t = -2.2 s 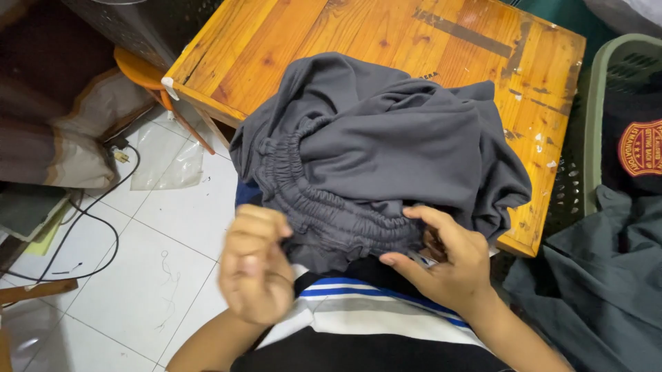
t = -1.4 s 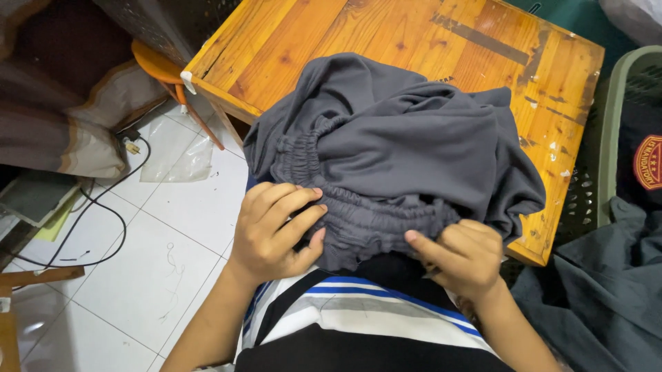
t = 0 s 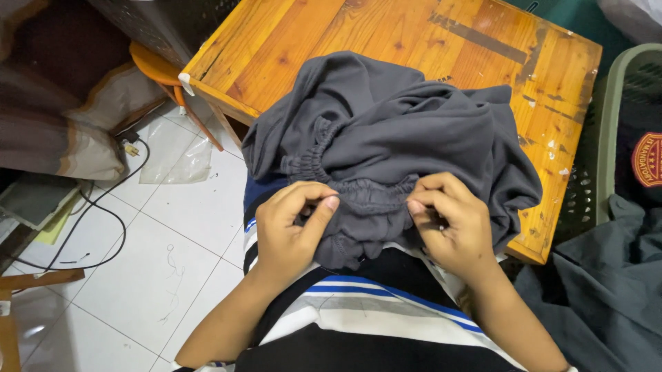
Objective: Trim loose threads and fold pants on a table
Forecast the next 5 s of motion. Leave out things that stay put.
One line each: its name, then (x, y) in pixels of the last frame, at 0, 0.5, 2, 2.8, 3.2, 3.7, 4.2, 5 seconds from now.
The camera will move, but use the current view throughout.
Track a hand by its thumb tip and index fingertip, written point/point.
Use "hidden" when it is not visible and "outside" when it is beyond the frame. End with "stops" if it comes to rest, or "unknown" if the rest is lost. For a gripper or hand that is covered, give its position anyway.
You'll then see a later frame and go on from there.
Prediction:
black thread snips: (440, 220) (431, 206) (417, 224) (425, 240) (428, 236) (420, 249) (407, 217) (408, 212)
left hand: (334, 197)/(335, 196) (338, 197)/(341, 194) (376, 234)/(363, 224) (373, 226)/(366, 233) (373, 229)/(367, 234) (371, 228)/(366, 229) (351, 212)/(364, 216) (360, 206)/(361, 210)
right hand: (413, 197)/(405, 206) (409, 189)/(409, 202) (386, 204)/(390, 210) (383, 240)/(392, 216) (386, 235)/(392, 217) (387, 231)/(389, 217) (377, 209)/(381, 191) (383, 195)/(380, 197)

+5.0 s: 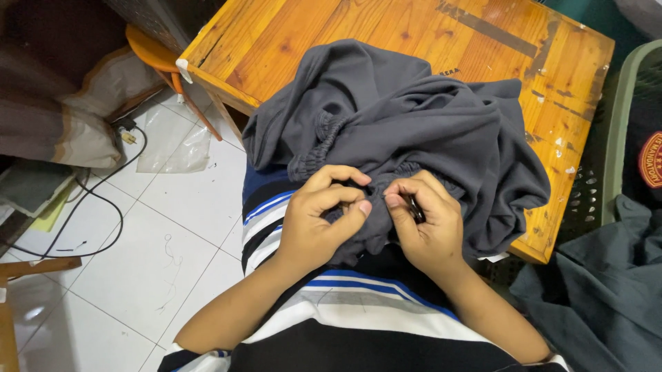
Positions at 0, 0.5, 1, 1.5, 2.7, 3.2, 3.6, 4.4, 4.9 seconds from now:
black thread snips: (415, 209) (412, 202) (397, 236) (391, 229) (389, 226) (400, 211) (401, 211) (372, 215) (371, 216)
left hand: (365, 202)/(366, 206) (356, 198)/(364, 207) (363, 206)/(365, 207) (361, 201)/(365, 208) (363, 214)/(365, 204) (361, 209)/(354, 184) (357, 208)/(355, 207) (346, 205)/(350, 216) (344, 208)/(351, 218)
right hand: (389, 190)/(386, 193) (387, 185)/(384, 187) (397, 237)/(389, 237) (372, 229)/(377, 242) (372, 221)/(372, 233) (403, 208)/(388, 218) (399, 213)/(391, 180) (377, 224)/(383, 207) (377, 224)/(380, 210)

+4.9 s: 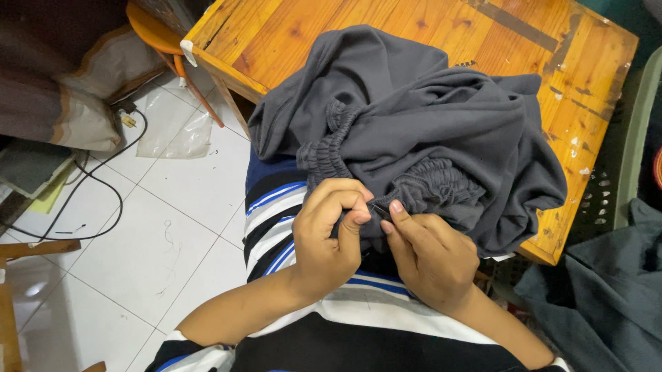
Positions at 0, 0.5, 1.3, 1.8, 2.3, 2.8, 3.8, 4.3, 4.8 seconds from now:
black thread snips: (383, 212) (381, 212) (407, 225) (397, 244) stops
left hand: (359, 205)/(365, 215) (358, 203)/(363, 215) (358, 216)/(356, 202) (344, 211)/(348, 211) (343, 220)/(348, 216) (343, 221)/(350, 220) (334, 210)/(345, 226) (338, 213)/(347, 226) (333, 209)/(344, 225)
right hand: (388, 220)/(392, 207) (387, 221)/(391, 207) (385, 218)/(392, 197) (378, 237)/(384, 213) (376, 233)/(382, 211) (374, 231)/(379, 210) (370, 231)/(369, 213) stops

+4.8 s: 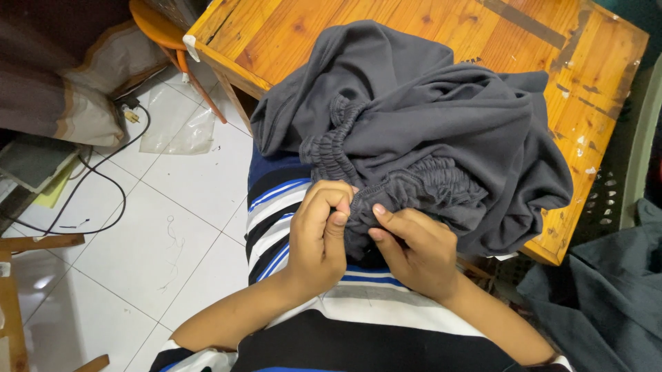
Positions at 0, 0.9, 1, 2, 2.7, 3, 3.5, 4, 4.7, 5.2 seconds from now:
black thread snips: (397, 240) (353, 222) (353, 222) (405, 222) (406, 216) (402, 217) (408, 220) (369, 270) (372, 258) (476, 270)
left hand: (334, 206)/(345, 222) (334, 209)/(341, 221) (335, 211)/(342, 221) (344, 244)/(303, 230) (305, 264)/(302, 273) (360, 268)/(367, 247) (327, 262)/(326, 278) (336, 265)/(326, 251) (255, 254)/(272, 252) (372, 235)/(349, 176)
right hand: (374, 228)/(374, 211) (362, 224)/(358, 212) (361, 225)/(358, 215) (390, 220)/(400, 199) (391, 215)/(401, 193) (387, 222)/(398, 196) (396, 230)/(403, 202) (358, 266)/(357, 260) (361, 257)/(355, 247) (441, 277)/(450, 271)

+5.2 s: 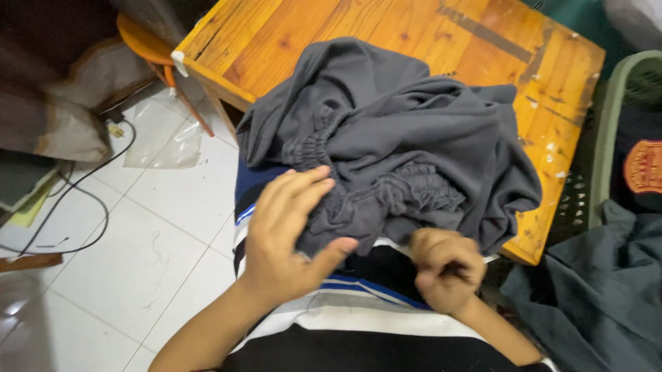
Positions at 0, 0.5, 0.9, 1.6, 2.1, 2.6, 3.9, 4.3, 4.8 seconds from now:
dark gray pants: (388, 147) (383, 151) (382, 150) (368, 152) (380, 130) (387, 143) (390, 151) stops
black thread snips: (452, 271) (443, 237) (438, 217) hidden hidden hidden (456, 247) (441, 266) (457, 220)
left hand: (354, 240)/(331, 185) (305, 212)/(311, 229) (256, 190)/(265, 205) (342, 202)/(348, 175) (207, 194)/(199, 167) (353, 244)/(355, 205) (349, 226)/(365, 217) (362, 226)/(373, 223) (351, 234)/(380, 236)
right hand: (420, 278)/(429, 274) (426, 212)/(450, 227) (403, 215)/(436, 225) (374, 215)/(420, 208) (583, 36)/(592, 63) (391, 292)/(458, 279) (392, 226)/(441, 253) (382, 237)/(432, 267) (399, 226)/(439, 237)

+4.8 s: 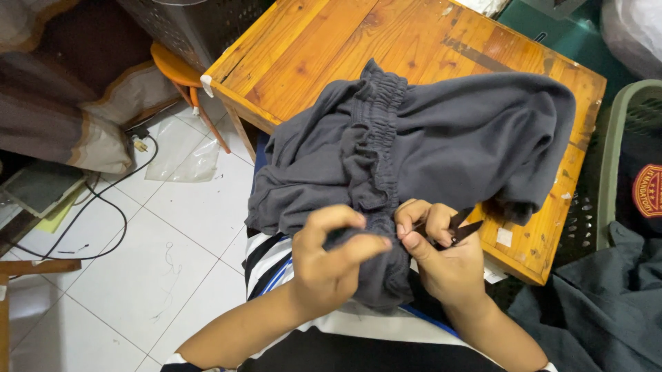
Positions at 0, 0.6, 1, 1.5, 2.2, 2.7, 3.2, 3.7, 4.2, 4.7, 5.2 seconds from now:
black thread snips: (458, 229) (474, 251) (431, 252) (424, 247) (424, 248) (436, 239) (440, 247) (452, 271) (452, 251) (442, 248) (442, 229)
left hand: (359, 238)/(386, 241) (404, 241)/(403, 232) (385, 230)/(389, 225) (382, 225)/(387, 230) (387, 227)/(390, 233) (271, 224)/(286, 232) (386, 266)/(385, 248) (389, 234)/(395, 242) (394, 246)/(382, 222) (388, 248)/(390, 209) (398, 260)/(402, 217)
right hand: (404, 233)/(442, 245) (411, 236)/(457, 259) (421, 261)/(414, 238) (413, 249)/(416, 239) (406, 249)/(409, 248) (436, 255)/(421, 230) (403, 244)/(402, 244) (404, 275)/(439, 243) (430, 241)/(423, 236) (410, 235)/(428, 224) (416, 231)/(433, 226)

